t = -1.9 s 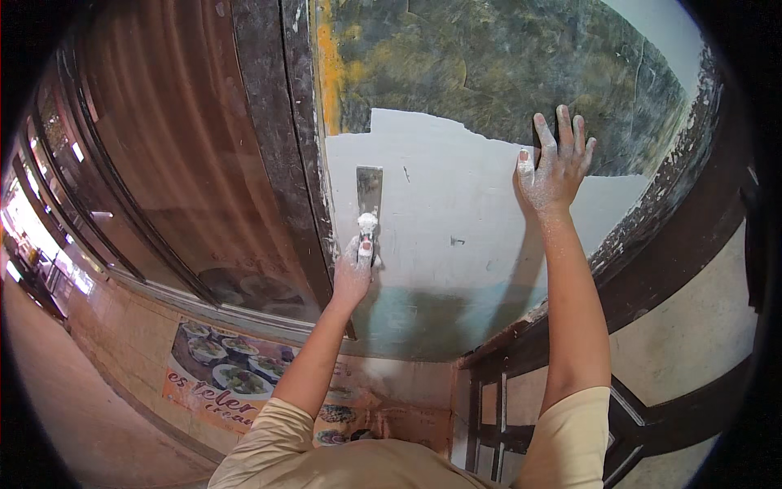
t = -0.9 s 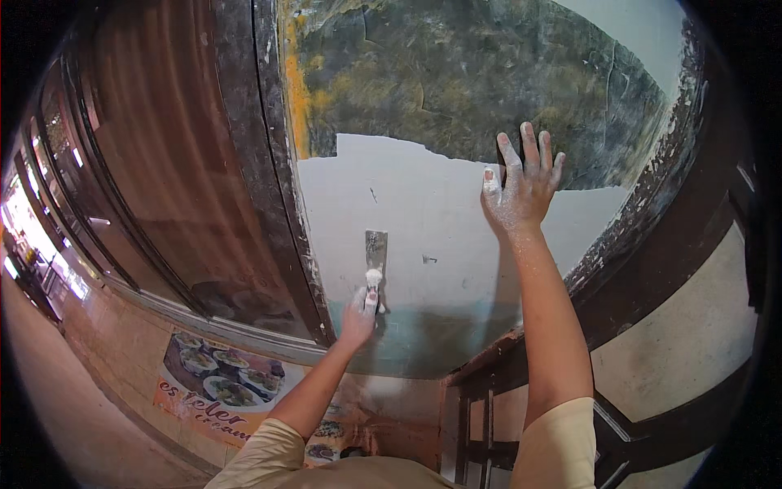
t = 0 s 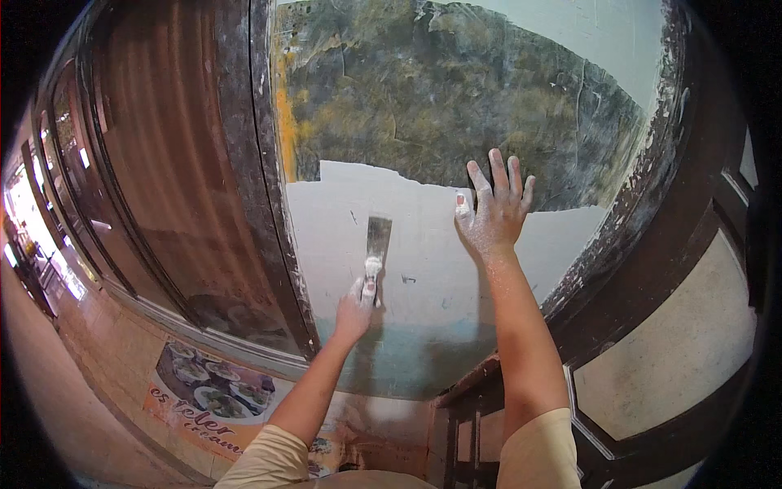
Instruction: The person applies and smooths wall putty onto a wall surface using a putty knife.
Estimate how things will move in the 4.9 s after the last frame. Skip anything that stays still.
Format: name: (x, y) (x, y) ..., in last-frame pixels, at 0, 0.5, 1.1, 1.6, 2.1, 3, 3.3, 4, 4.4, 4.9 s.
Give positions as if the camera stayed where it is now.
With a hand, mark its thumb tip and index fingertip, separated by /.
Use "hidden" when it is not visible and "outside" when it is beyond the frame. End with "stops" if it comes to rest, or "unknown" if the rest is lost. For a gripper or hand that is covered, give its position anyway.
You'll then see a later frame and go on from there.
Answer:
metal putty knife: (374, 259) (389, 256) (390, 286) (386, 290) (418, 318) (437, 276) (438, 293) (415, 324) (434, 300) (465, 265)
left hand: (376, 283)/(374, 285) (390, 283)/(386, 286) (386, 300)/(383, 301) (382, 309)/(378, 313) (418, 344)/(413, 348) (361, 212)/(375, 179) unknown
right hand: (467, 197)/(473, 165) (465, 198)/(470, 168) (465, 202)/(470, 171) (465, 229)/(476, 196) (422, 343)/(419, 340) (428, 300)/(426, 301) (429, 310)/(429, 312) (414, 334)/(410, 337) (429, 321)/(429, 321) (456, 296)/(450, 302)

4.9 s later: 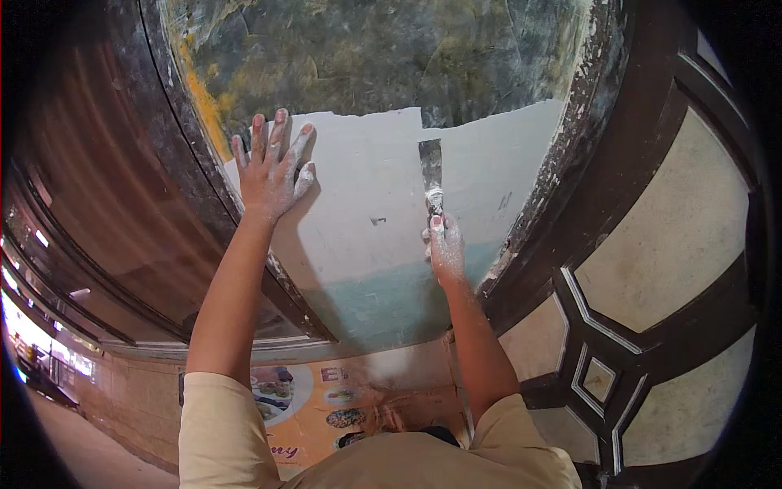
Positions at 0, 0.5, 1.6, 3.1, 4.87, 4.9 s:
metal putty knife: (434, 191) (459, 188) (506, 195) (498, 226) (482, 237) (483, 232)
left hand: (305, 163)/(309, 125) (304, 163)/(306, 125) (417, 158)/(426, 119) (405, 156)/(414, 119) stops
right hand: (433, 225)/(429, 233) (456, 222)/(458, 222) (506, 221)/(504, 220) (499, 245)/(492, 251) (484, 258)/(481, 258) (485, 257)/(482, 256)

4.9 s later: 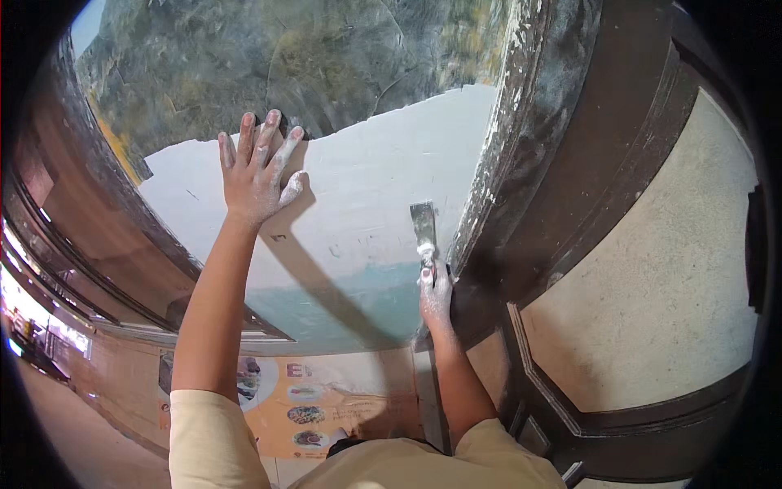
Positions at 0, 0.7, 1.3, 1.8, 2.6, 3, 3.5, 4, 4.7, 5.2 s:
metal putty knife: (426, 244) (427, 254) (419, 253) (408, 262) (408, 269) (409, 215) (398, 244) (353, 198) (346, 185) (343, 177)
left hand: (298, 169)/(295, 130) (303, 165)/(303, 125) (301, 164)/(301, 125) (301, 164)/(300, 126) (313, 163)/(315, 122) (310, 169)/(312, 128) (243, 187)/(255, 149) (220, 178)/(206, 142) stops
right hand: (424, 273)/(424, 271) (423, 276)/(421, 277) (415, 275)/(410, 274) (405, 285)/(402, 285) (408, 283)/(408, 286) (413, 243)/(411, 247) (394, 263)/(388, 270) (349, 234)/(349, 238) (344, 220)/(349, 222) (340, 223)/(347, 220)

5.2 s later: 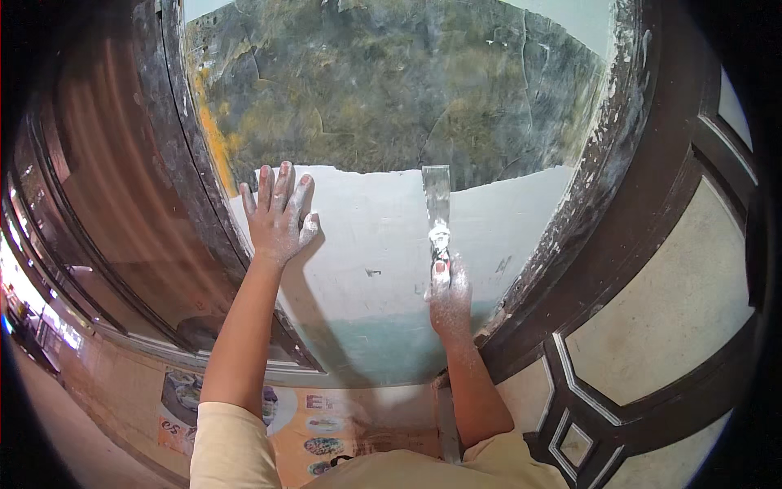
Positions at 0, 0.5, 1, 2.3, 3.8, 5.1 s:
metal putty knife: (439, 227) (438, 245) (436, 248) (422, 252) (424, 253) (413, 234)
right hand: (438, 268)/(436, 265) (439, 274)/(436, 279) (440, 282)/(437, 273) (424, 283)/(423, 277) (424, 284)/(423, 275) (415, 264)/(413, 259)

